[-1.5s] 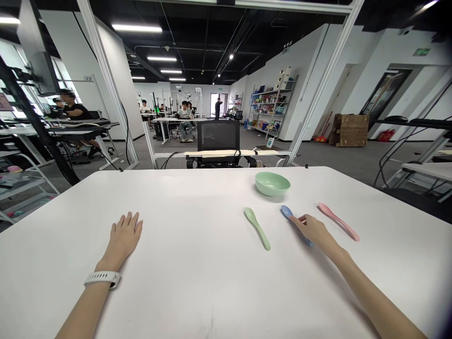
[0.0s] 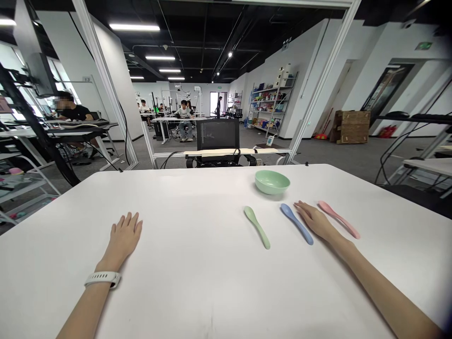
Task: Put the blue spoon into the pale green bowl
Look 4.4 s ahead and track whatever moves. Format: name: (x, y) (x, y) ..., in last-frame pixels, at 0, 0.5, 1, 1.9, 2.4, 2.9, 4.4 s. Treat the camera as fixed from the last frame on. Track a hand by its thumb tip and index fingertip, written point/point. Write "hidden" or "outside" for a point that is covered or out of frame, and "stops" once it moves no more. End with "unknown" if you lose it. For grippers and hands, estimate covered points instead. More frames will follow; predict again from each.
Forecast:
blue plastic spoon: (297, 222) (296, 220) (283, 179) (280, 187) (280, 187) (273, 185) (298, 221)
right hand: (299, 209)/(291, 207) (291, 221)/(290, 214) (284, 178)/(283, 179) (295, 209)/(290, 203) (297, 196)/(294, 190) (273, 185)/(271, 186) (299, 223)/(296, 218)

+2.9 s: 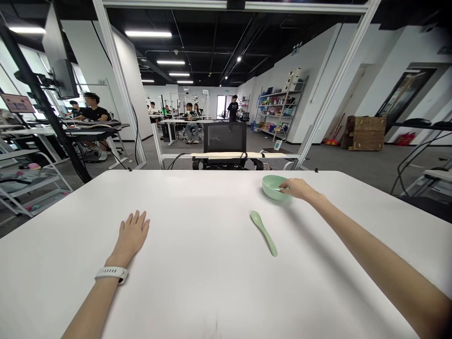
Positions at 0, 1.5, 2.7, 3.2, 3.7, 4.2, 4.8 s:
blue plastic spoon: (281, 190) (306, 229) stops
green plastic spoon: (264, 232) (264, 232) (264, 232) (262, 226) (339, 212) (346, 226) (351, 231)
pink plastic spoon: (353, 229) (353, 229) (349, 222) (262, 228) (346, 218) (354, 229) (263, 224)
right hand: (280, 190)/(278, 191) (308, 230)/(304, 225) (353, 222)/(345, 227) (259, 234)/(269, 240) (343, 220)/(344, 224) (350, 229)/(353, 232) (262, 219)/(271, 231)

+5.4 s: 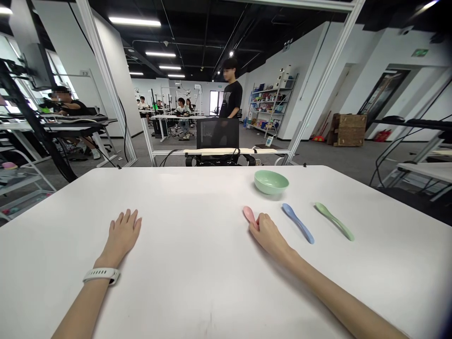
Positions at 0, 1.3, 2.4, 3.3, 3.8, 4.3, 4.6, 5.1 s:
blue plastic spoon: (298, 221) (298, 221) (298, 221) (298, 221) (298, 221) (298, 221) (296, 220) (308, 199)

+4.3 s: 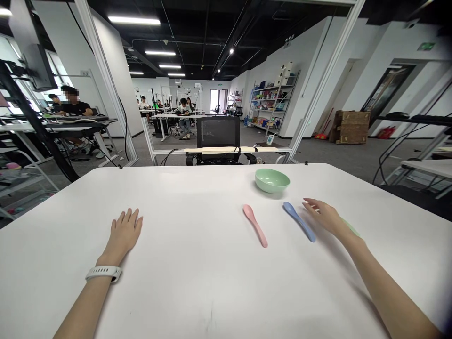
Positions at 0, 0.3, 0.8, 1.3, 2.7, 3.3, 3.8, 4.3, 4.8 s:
blue plastic spoon: (299, 220) (298, 219) (309, 197) (275, 181) (281, 184) (276, 183) (276, 177) (332, 184) (333, 207)
green plastic spoon: (347, 224) (347, 224) (347, 224) (347, 224) (347, 224) (347, 224) (347, 224) (347, 224) (334, 217)
right hand: (303, 204)/(300, 202) (294, 218)/(301, 216) (303, 196)/(305, 200) (279, 179)/(279, 182) (290, 211)/(286, 206) (278, 178)/(278, 180) (279, 177)/(277, 179) (328, 189)/(328, 192) (329, 213)/(337, 217)

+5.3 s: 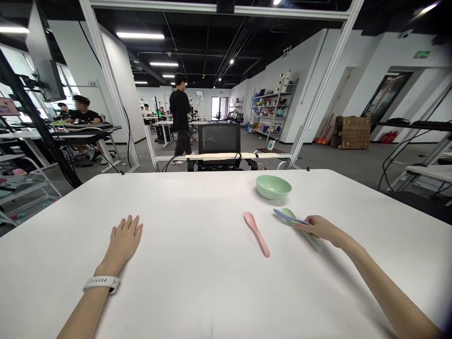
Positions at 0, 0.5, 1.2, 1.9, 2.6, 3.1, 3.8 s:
blue plastic spoon: (319, 216) (294, 218) (339, 221) (333, 215) (333, 215) (338, 221) (339, 221)
green plastic spoon: (319, 228) (301, 230) stops

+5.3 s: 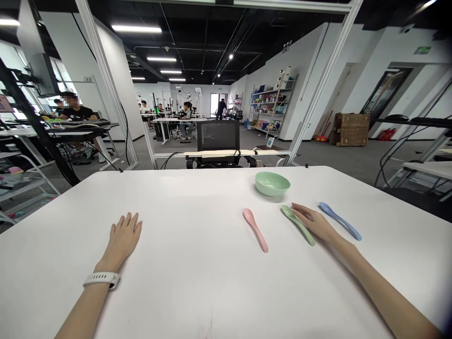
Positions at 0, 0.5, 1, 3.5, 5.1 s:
left hand: (138, 222)/(136, 214) (138, 222)/(136, 214) (138, 223)/(136, 215) (83, 229)/(93, 213) (76, 225)/(91, 208)

